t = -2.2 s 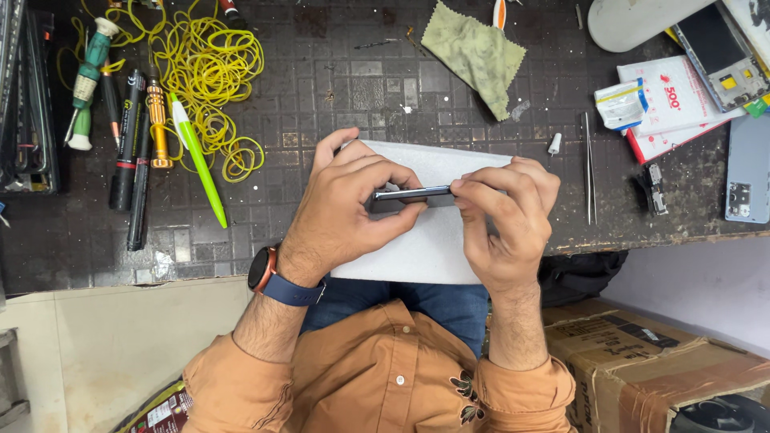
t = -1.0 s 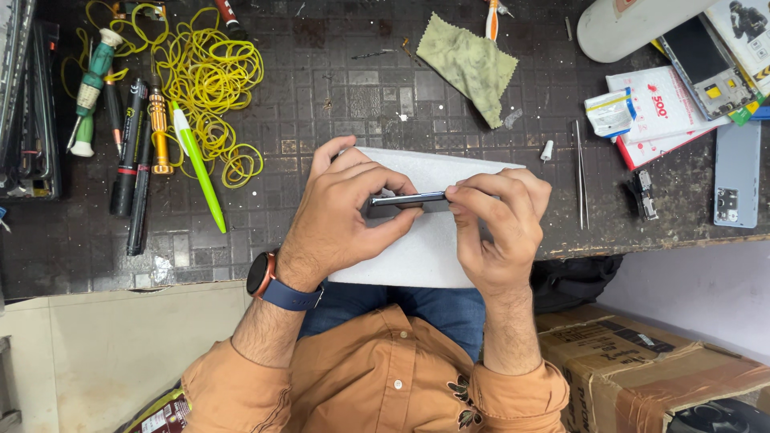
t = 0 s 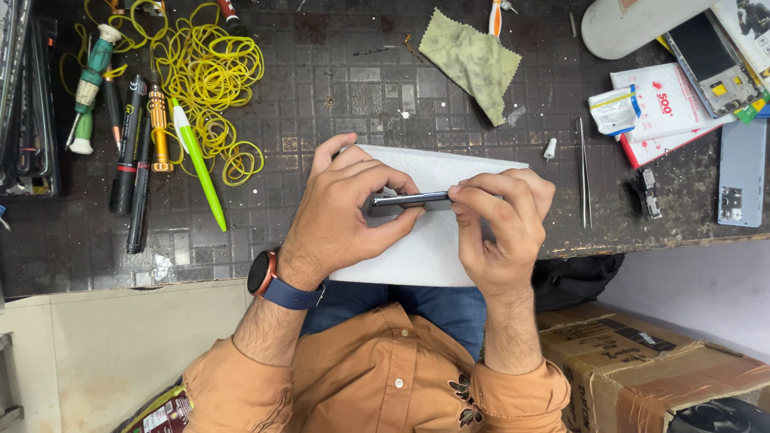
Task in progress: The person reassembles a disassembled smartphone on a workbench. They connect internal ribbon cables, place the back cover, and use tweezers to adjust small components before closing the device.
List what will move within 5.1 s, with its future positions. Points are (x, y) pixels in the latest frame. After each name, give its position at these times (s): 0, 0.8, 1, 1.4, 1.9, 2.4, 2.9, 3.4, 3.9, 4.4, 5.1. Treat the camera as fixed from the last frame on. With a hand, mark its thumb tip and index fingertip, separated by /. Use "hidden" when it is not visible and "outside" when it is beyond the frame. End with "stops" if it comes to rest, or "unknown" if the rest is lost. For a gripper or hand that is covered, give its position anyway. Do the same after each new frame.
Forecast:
black smartphone with open back: (443, 197) (443, 198) (442, 197) (441, 199) (441, 198) (442, 199) (441, 199) (442, 199) (443, 202) (455, 197) (449, 219)
left hand: (415, 216)/(406, 196) (416, 216)/(407, 196) (416, 216)/(407, 196) (415, 217)/(406, 198) (414, 216)/(406, 196) (415, 217)/(406, 197) (415, 217)/(406, 197) (413, 217)/(405, 197) (413, 220)/(405, 198) (415, 211)/(406, 192) (402, 225)/(403, 193)

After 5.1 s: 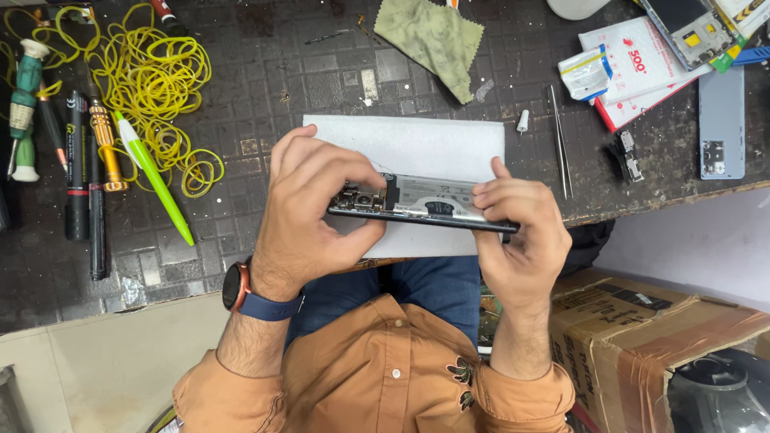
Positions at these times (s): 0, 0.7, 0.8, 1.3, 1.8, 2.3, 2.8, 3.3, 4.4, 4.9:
black smartphone with open back: (421, 204) (400, 185) (399, 188) (387, 178) (411, 202) (420, 204) (421, 208) (422, 213) (445, 236) (405, 337)
left hand: (374, 215)/(370, 183) (305, 221)/(271, 158) (338, 223)/(345, 166) (380, 186)/(392, 129) (354, 177)/(422, 160) (366, 181)/(426, 177) (381, 189)/(420, 198) (387, 188)/(423, 203) (362, 245)/(449, 159) (378, 350)/(394, 301)
right hand: (481, 210)/(492, 210) (437, 243)/(449, 271) (435, 245)/(444, 272) (408, 250)/(408, 256) (431, 174)/(470, 98) (421, 170)/(445, 122) (422, 175)/(446, 127) (425, 176)/(445, 133) (476, 229)/(471, 190) (442, 293)/(427, 230)

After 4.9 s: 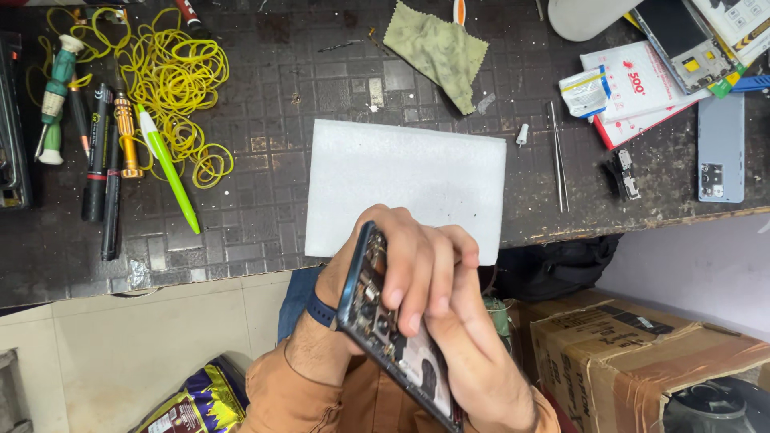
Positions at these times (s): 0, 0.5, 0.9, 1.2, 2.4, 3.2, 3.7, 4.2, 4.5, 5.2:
black smartphone with open back: (397, 332) (395, 331) (408, 275) (400, 229) (394, 168) stops
left hand: (369, 339)/(387, 294) (394, 289)/(366, 293) (368, 251)/(384, 233) (354, 195)/(377, 193) (388, 123)/(387, 122) (388, 123)/(387, 128) stops
right hand: (437, 293)/(426, 233) (434, 295)/(415, 252) (446, 246)/(419, 242) (475, 240)/(464, 208) (426, 187)/(437, 158) stops

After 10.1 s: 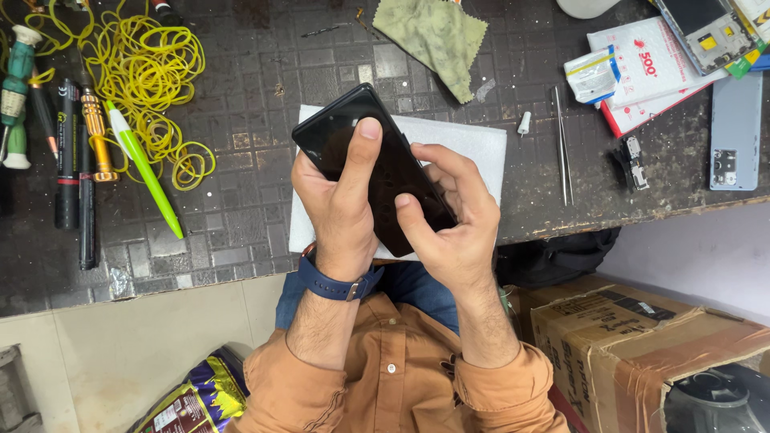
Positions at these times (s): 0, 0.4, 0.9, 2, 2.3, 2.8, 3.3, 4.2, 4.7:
black smartphone with open back: (378, 170) (377, 170) (377, 169) (377, 166) (376, 167) (377, 171) (381, 189) (424, 169) (424, 182)
left hand: (367, 128)/(368, 131) (367, 130)/(371, 127) (370, 129)/(372, 126) (367, 129)/(370, 129) (366, 128)/(370, 127) (367, 131)/(369, 131) (264, 155)/(337, 115) (350, 129)/(336, 104) (384, 174)/(366, 121)
right hand: (404, 198)/(419, 147) (402, 200)/(425, 144) (404, 199)/(420, 137) (403, 198)/(431, 161) (403, 198)/(430, 162) (398, 207)/(430, 163) (397, 210)/(436, 190) (441, 206)/(446, 194) (434, 236)/(442, 196)

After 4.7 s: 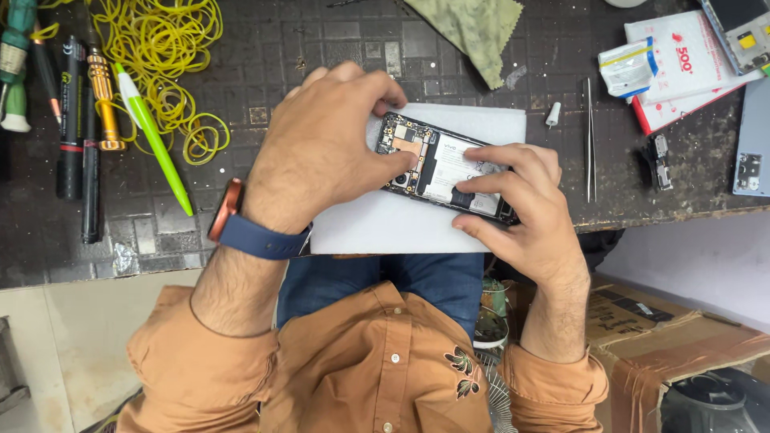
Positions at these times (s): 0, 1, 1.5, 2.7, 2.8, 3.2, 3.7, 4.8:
white foam pad: (419, 179) (419, 179) (419, 179) (419, 179) (419, 179) (419, 179) (415, 192) (403, 192)
left hand: (408, 160)/(393, 102) (412, 173)/(403, 115) (413, 174)/(402, 118) (418, 165)/(404, 114) (422, 159)/(404, 116) (433, 131)/(399, 118) (438, 123)/(415, 105) (369, 280)/(354, 239)
right hand: (452, 226)/(465, 186) (546, 224)/(579, 168) (588, 226)/(625, 175) (571, 220)/(608, 171) (572, 220)/(608, 172) (552, 218)/(569, 180) (562, 217)/(577, 180) (521, 219)/(533, 149)

